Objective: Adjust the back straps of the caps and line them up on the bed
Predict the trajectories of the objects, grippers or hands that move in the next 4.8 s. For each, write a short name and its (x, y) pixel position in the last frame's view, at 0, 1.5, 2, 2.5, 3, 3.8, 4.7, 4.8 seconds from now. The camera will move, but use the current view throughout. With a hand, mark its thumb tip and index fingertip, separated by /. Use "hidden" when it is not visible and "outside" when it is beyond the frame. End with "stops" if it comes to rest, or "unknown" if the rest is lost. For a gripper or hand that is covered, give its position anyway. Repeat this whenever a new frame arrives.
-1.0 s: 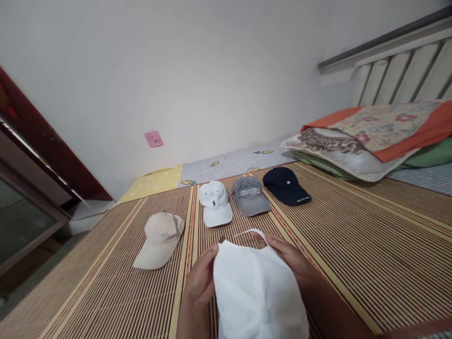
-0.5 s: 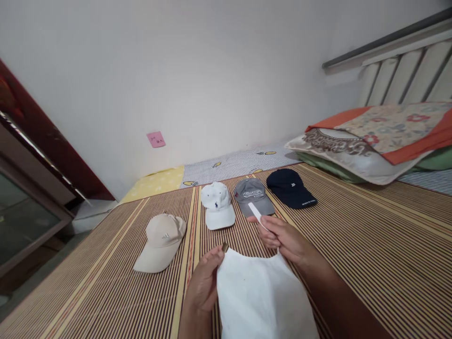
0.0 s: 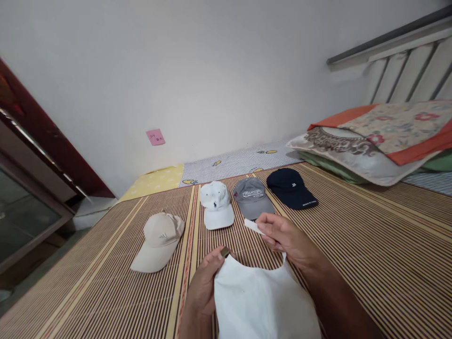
white CK logo baseball cap: (266, 301) (266, 314) (266, 314) (272, 317) (269, 321) (256, 311) (263, 309) (264, 309)
left hand: (226, 255)/(225, 249) (235, 260)/(238, 266) (235, 258)/(242, 261) (246, 263)/(249, 265) (229, 252)/(233, 261) (220, 257)/(216, 265) (227, 258)/(222, 265) (227, 256)/(222, 266)
right hand: (256, 223)/(262, 232) (237, 252)/(246, 257) (244, 255)/(235, 248) (246, 264)/(238, 255) (242, 265)/(238, 257) (251, 248)/(243, 250) stops

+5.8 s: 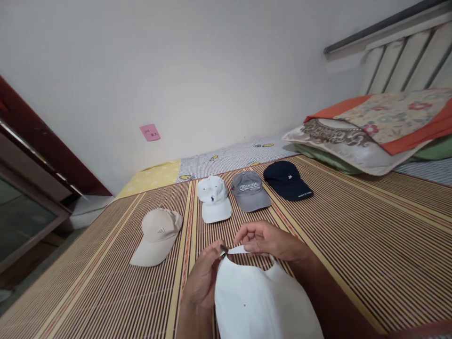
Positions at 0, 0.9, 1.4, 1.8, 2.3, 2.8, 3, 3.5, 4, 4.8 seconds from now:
white CK logo baseball cap: (264, 301) (263, 304) (260, 299) (259, 299) (259, 298) (262, 299) (262, 299) (262, 299) (260, 301) (261, 290)
left hand: (227, 245)/(223, 251) (226, 246)/(222, 251) (218, 245)/(217, 241) (219, 245)/(217, 245) (220, 241)/(221, 242) (221, 241)/(219, 243) (222, 241)/(219, 245) (224, 241)/(221, 245) (218, 243)/(214, 247) (224, 244)/(221, 246)
right hand: (242, 247)/(236, 244) (242, 243)/(239, 242) (240, 243)/(244, 246) (239, 241)/(245, 244) (237, 241)/(244, 244) (237, 242)/(238, 241) (234, 243)/(235, 241) (232, 245)/(233, 244) (243, 239)/(238, 247) (249, 223)/(248, 229)

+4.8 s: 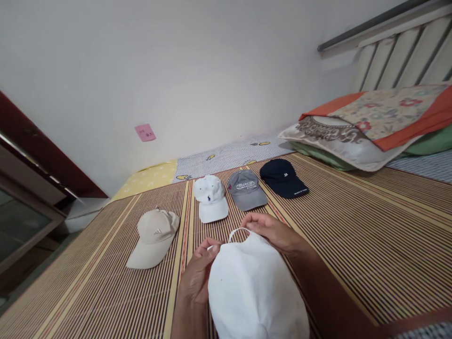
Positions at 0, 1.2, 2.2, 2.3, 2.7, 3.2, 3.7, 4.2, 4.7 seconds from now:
left hand: (219, 245)/(216, 246) (212, 246)/(212, 234) (215, 246)/(219, 240) (214, 245)/(217, 238) (213, 249)/(218, 234) (215, 251)/(220, 237) (221, 256)/(220, 252) (203, 256)/(210, 239) (205, 259)/(210, 235)
right hand: (244, 223)/(243, 228) (242, 226)/(244, 231) (245, 224)/(240, 226) (245, 230)/(234, 225) (249, 228)/(238, 223) (253, 228)/(239, 220) (255, 228)/(242, 223) (260, 233)/(240, 218) (267, 251)/(232, 220)

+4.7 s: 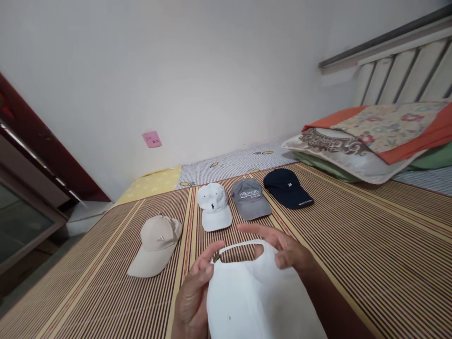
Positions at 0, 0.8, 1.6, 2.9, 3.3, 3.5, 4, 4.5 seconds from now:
white CK logo baseball cap: (261, 296) (260, 288) (247, 285) (240, 289) (216, 290) (212, 290) (236, 258) (237, 263)
left hand: (213, 269)/(217, 244) (212, 255)/(218, 237) (213, 253)/(224, 250) unknown
right hand: (277, 263)/(239, 229) (265, 236)/(244, 219) (258, 225)/(251, 221) (252, 229)/(243, 229) (242, 240)/(230, 244) (234, 246)/(217, 255) (253, 220)/(228, 226) (254, 224)/(228, 228)

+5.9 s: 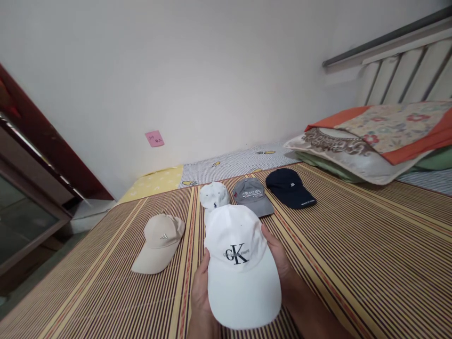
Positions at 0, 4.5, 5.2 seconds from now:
white CK logo baseball cap: (241, 263) (252, 248) (312, 232)
left hand: (212, 246)/(233, 237) (227, 250)/(223, 235) (254, 263)/(254, 245)
right hand: (256, 224)/(235, 224) (275, 228)/(257, 231) (337, 243)/(329, 234)

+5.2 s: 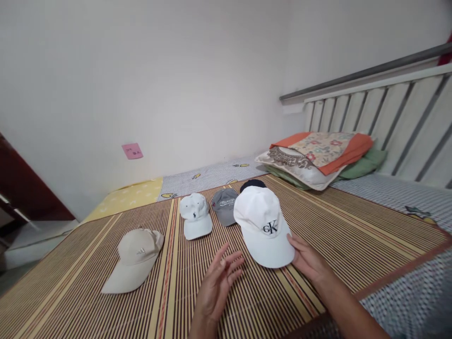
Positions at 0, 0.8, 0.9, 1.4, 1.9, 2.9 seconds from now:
white CK logo baseball cap: (263, 227) (274, 243) (275, 244) (278, 246) stops
left hand: (225, 257)/(226, 244) (233, 262)/(238, 257) (234, 261)/(238, 258) (237, 262)/(242, 262) (251, 271)/(256, 268) (265, 276)/(266, 266)
right hand: (284, 235)/(280, 229) (294, 246)/(292, 243) (299, 247)/(298, 244) (302, 259)/(300, 248) (307, 259)/(303, 250) (306, 251)/(299, 242)

